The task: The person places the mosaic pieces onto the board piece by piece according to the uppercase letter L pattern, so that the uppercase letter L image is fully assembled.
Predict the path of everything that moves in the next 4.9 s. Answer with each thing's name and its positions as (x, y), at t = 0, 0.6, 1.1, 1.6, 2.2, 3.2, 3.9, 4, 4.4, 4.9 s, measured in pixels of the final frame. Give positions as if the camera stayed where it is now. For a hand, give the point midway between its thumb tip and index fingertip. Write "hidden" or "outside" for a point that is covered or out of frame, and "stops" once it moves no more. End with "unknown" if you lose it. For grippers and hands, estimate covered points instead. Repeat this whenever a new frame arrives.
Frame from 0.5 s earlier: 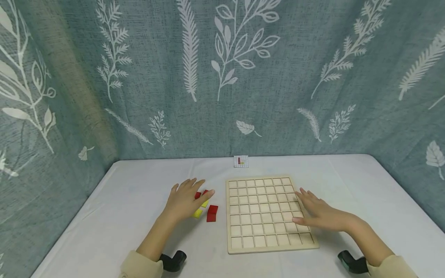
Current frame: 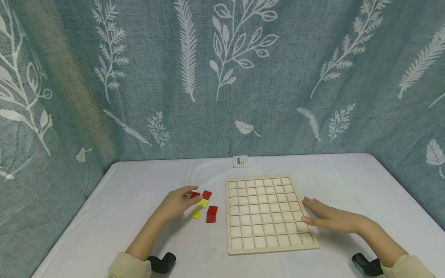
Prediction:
red square mosaic tile: (195, 195) (195, 195) (195, 195) (195, 195) (197, 196) (197, 190) (197, 188) (198, 188) (209, 190) (220, 187)
left hand: (192, 191) (186, 189) (188, 188) (191, 190) (191, 194) (191, 191) (190, 188) (191, 189) (202, 190) (214, 188)
right hand: (292, 206) (295, 218) stops

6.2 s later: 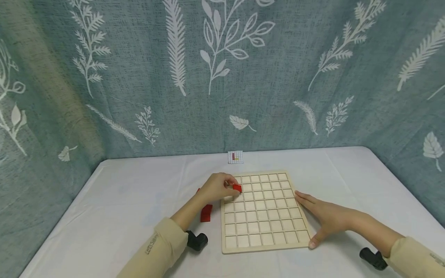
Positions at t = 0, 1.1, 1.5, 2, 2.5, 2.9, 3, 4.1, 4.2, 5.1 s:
red square mosaic tile: (237, 188) (248, 187) stops
left hand: (230, 188) (241, 186) (241, 186) (246, 182) (240, 195) (223, 197) (217, 197) (200, 206) (200, 206) (197, 207)

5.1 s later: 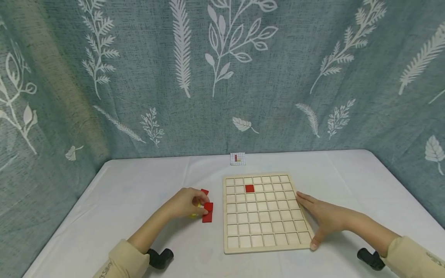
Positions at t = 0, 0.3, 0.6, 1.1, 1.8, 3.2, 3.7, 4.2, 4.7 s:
red square mosaic tile: (209, 206) (209, 206) (208, 204) (204, 200) (223, 200) (251, 197) (251, 197) (251, 197) hidden
left hand: (200, 207) (200, 207) (200, 204) (197, 200) (215, 199) (244, 196) (244, 196) (244, 197) (248, 197)

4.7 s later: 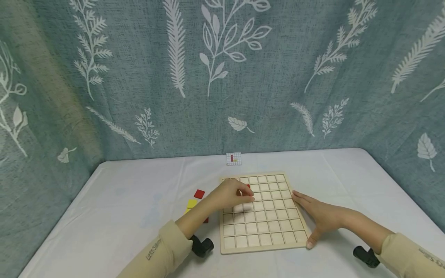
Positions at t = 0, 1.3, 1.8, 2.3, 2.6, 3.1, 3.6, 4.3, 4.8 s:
left hand: (244, 196) (226, 208) (201, 208) (198, 215) (199, 216) (198, 218) (196, 218) stops

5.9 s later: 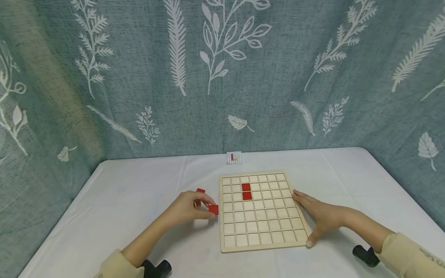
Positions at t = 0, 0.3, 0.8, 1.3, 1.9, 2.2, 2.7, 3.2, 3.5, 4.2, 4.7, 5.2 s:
red square mosaic tile: (213, 209) (223, 205) (239, 200) (245, 202) (249, 203) stops
left hand: (206, 209) (216, 205) (231, 200) (237, 201) (241, 203) (241, 204) (241, 203) (246, 204) (245, 205) (221, 206) (197, 194) (191, 192)

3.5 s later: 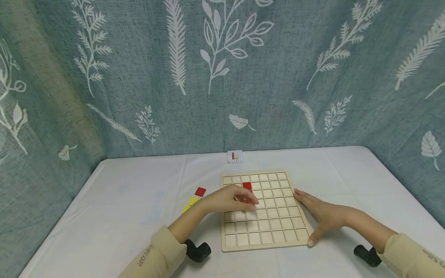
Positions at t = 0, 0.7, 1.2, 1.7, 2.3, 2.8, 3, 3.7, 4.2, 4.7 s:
left hand: (246, 205) (221, 206) (197, 194) (191, 192) (191, 187) (194, 189) stops

